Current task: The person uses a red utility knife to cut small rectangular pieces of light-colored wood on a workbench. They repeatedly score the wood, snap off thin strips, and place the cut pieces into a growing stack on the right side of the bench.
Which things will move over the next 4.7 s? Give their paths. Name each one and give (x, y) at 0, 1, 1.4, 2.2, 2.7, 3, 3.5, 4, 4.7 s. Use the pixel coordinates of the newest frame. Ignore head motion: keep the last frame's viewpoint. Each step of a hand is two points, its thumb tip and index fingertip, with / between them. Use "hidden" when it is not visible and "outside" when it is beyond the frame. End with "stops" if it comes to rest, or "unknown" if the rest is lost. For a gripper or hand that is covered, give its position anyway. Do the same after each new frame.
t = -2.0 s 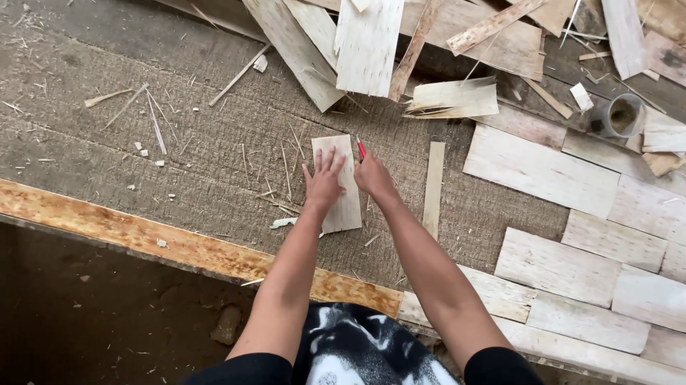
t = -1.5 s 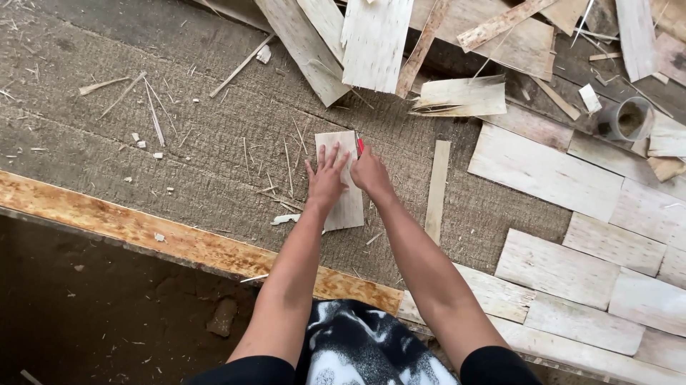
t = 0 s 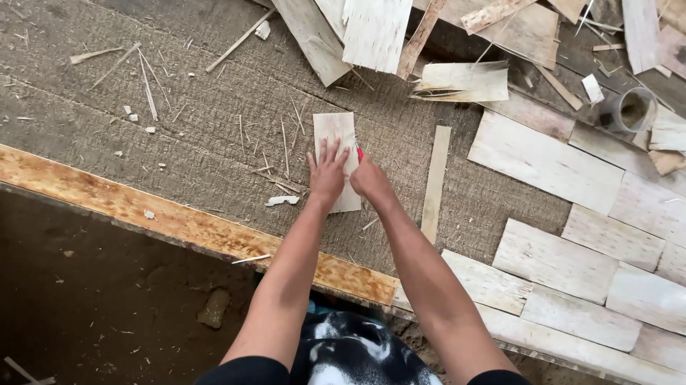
red utility knife: (360, 156) (360, 175) (362, 185) (362, 202) (366, 234) (411, 228) (450, 217) (413, 221) (275, 186)
rectangular wood veneer piece with one mottled side: (338, 161) (337, 160) (337, 162) (336, 161) (338, 160) (340, 161) (337, 155) (297, 144) (248, 108)
long narrow wood strip: (436, 183) (436, 183) (436, 183) (436, 183) (436, 183) (436, 183) (438, 184) (424, 183) (244, 161)
left hand: (348, 181)/(350, 151) (348, 181)/(349, 149) (347, 182)/(349, 151) (349, 194)/(350, 165) (351, 194)/(351, 164) (351, 193)/(326, 160) (322, 163)/(320, 157) (278, 153)/(276, 145) (214, 112)/(227, 103)
right hand: (350, 173)/(363, 166) (353, 196)/(360, 188) (356, 207)/(360, 201) (353, 224)/(360, 215) (358, 256)/(364, 243) (401, 239)/(398, 243) (422, 224)/(444, 224) (402, 231)/(414, 222) (248, 197)/(267, 191)

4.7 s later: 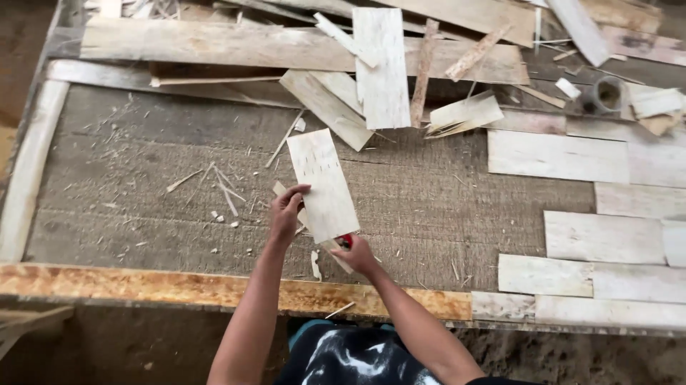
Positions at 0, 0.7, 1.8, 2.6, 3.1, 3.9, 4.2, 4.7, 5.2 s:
red utility knife: (345, 241) (436, 208) (428, 175) (436, 215) (451, 249) (481, 285) (516, 259) (615, 201) (624, 203)
rectangular wood veneer piece with one mottled side: (323, 185) (400, 198) (404, 203) (401, 203) (404, 202) (401, 200) (422, 193) (562, 204) (571, 193)
long narrow wood strip: (311, 228) (327, 220) stops
left hand: (299, 195)/(307, 186) (389, 195)/(382, 194) (411, 223)/(405, 194) (408, 222)/(403, 194) (407, 221)/(400, 191) (401, 218)/(378, 192) (423, 203)/(410, 190) (532, 209)/(535, 196) (533, 190)/(514, 169)
right hand: (327, 255)/(338, 247) (413, 215)/(421, 212) (424, 192)/(429, 184) (433, 234)/(435, 229) (448, 269)/(448, 260) (479, 294)/(473, 297) (516, 268)/(507, 261) (596, 202)/(592, 201) (606, 202)/(607, 201)

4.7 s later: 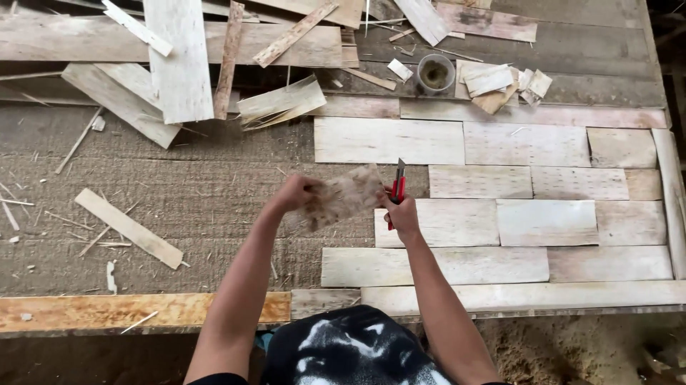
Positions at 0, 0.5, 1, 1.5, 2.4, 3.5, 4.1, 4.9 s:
red utility knife: (398, 189) (435, 190) (437, 177) (434, 179) (437, 176) (437, 176) (405, 194) (265, 236)
rectangular wood veneer piece with one mottled side: (343, 197) (379, 184) (386, 178) stops
left hand: (318, 204)/(325, 190) (345, 182)/(329, 161) (351, 183)/(344, 172) (350, 183)/(345, 174) (353, 182)/(347, 173) (350, 180)/(343, 170) (313, 205)/(316, 202) (154, 255)/(140, 250)
right hand: (376, 192)/(381, 190) (415, 190)/(423, 189) (423, 183)/(428, 181) (425, 187)/(427, 185) (428, 185)/(427, 182) (427, 184)/(427, 183) (394, 204)/(395, 201) (261, 250)/(266, 245)

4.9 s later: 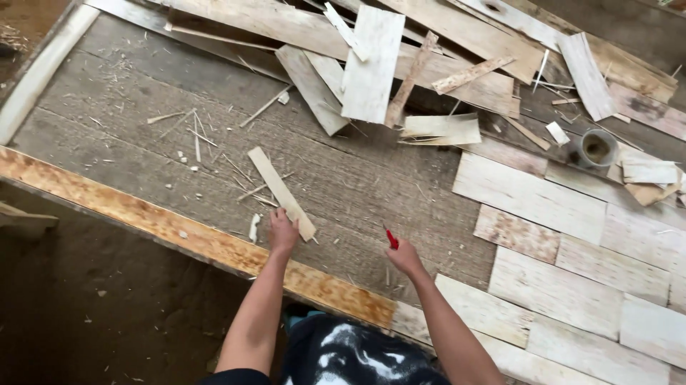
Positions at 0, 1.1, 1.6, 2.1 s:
red utility knife: (391, 240) (361, 203) (391, 220) (317, 219)
long narrow wood strip: (282, 194) (370, 191) (412, 201) (432, 219)
left hand: (296, 220)/(285, 212) (366, 207)/(363, 201) (397, 221)/(394, 214) (323, 219)/(322, 218)
right hand: (386, 251)/(388, 247) (371, 213)/(369, 209) (400, 207)/(398, 216) (432, 217)/(430, 217)

